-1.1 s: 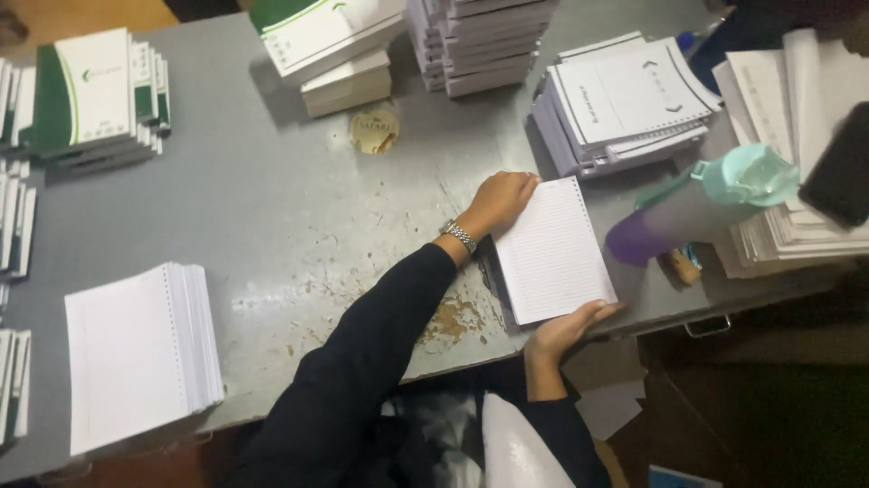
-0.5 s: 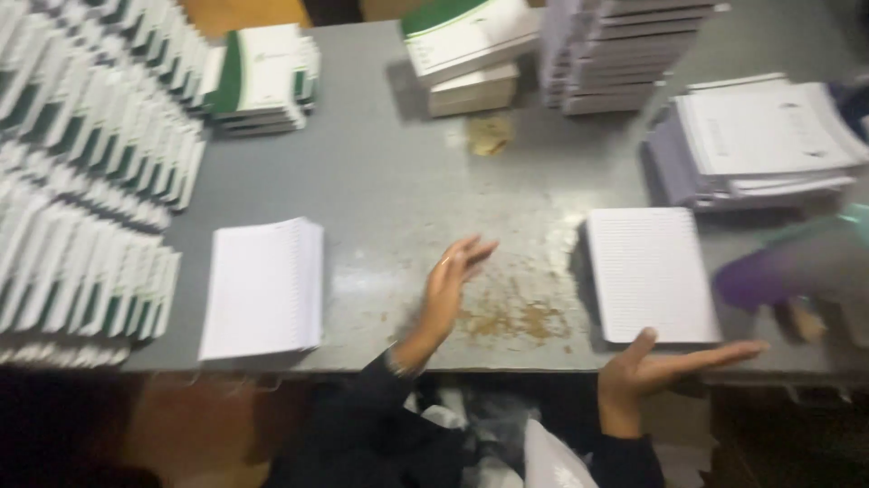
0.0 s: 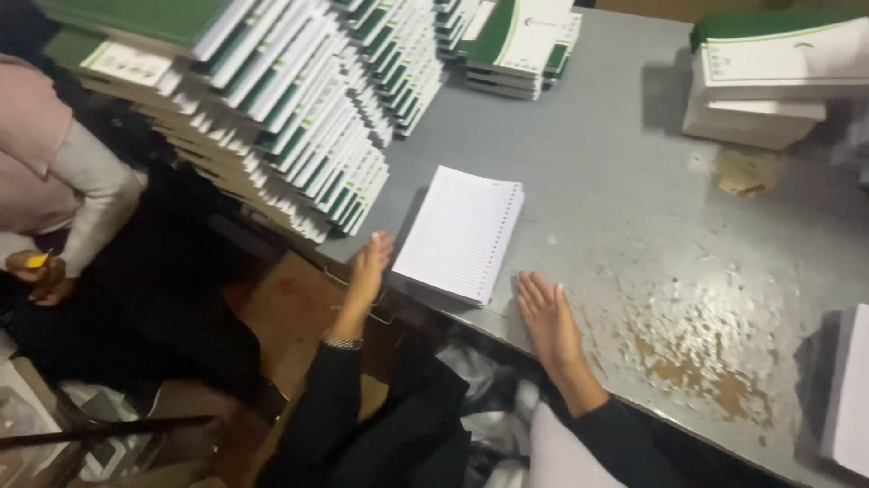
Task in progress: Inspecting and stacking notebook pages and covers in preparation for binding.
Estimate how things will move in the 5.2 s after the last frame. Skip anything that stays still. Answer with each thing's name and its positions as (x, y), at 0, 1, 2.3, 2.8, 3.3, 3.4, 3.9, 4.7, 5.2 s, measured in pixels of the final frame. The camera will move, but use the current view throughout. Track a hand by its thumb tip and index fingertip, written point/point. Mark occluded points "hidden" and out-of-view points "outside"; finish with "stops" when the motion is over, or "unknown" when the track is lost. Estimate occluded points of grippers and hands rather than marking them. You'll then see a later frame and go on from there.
stack of lined hole-punched pages: (459, 233) (465, 316) (591, 363) outside outside outside outside outside outside
left hand: (376, 237)/(386, 234) (382, 338)/(404, 327) (558, 368)/(539, 338) outside/(858, 350) outside outside outside outside outside
right hand: (559, 286)/(534, 275) (563, 364)/(530, 337) (657, 436)/(650, 403) outside outside outside outside outside outside

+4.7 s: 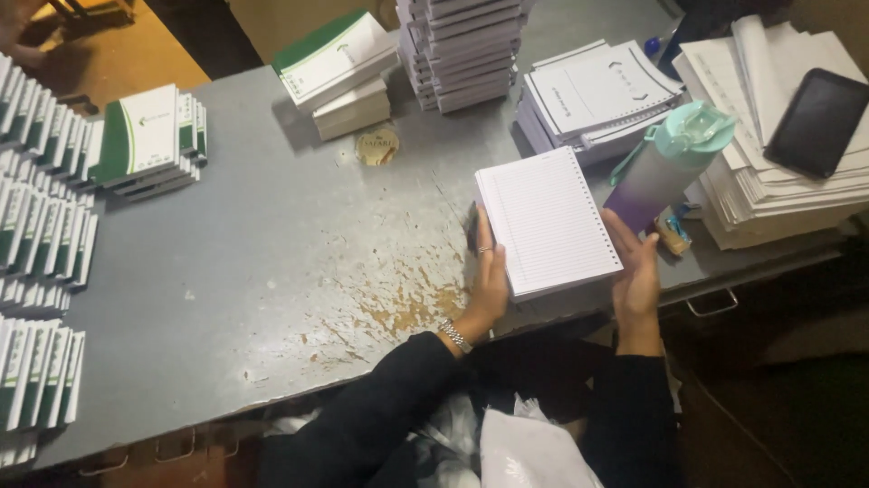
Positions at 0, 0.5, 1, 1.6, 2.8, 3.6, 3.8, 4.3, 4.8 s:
stack of lined hole-punched pages: (547, 221) (547, 221) (551, 220) (572, 219) stops
stack of green and white notebook covers: (334, 58) (334, 58) (334, 58) (334, 58) (305, 135) (335, 315) (352, 318) (351, 293) (247, 157)
left hand: (497, 242)/(478, 206) (508, 239)/(484, 200) (504, 239)/(479, 200) (350, 204)/(366, 197) (287, 193)/(292, 172) (278, 372)/(277, 316) (304, 346)/(290, 318) (313, 345)/(306, 319) (237, 176)/(246, 182)
right hand: (662, 238)/(610, 212) (639, 230)/(590, 201) (642, 232)/(610, 206) (586, 272)/(584, 253) (430, 304)/(430, 274) (353, 339)/(371, 300) (362, 343)/(367, 320) (376, 334)/(386, 301) (405, 313)/(409, 272)

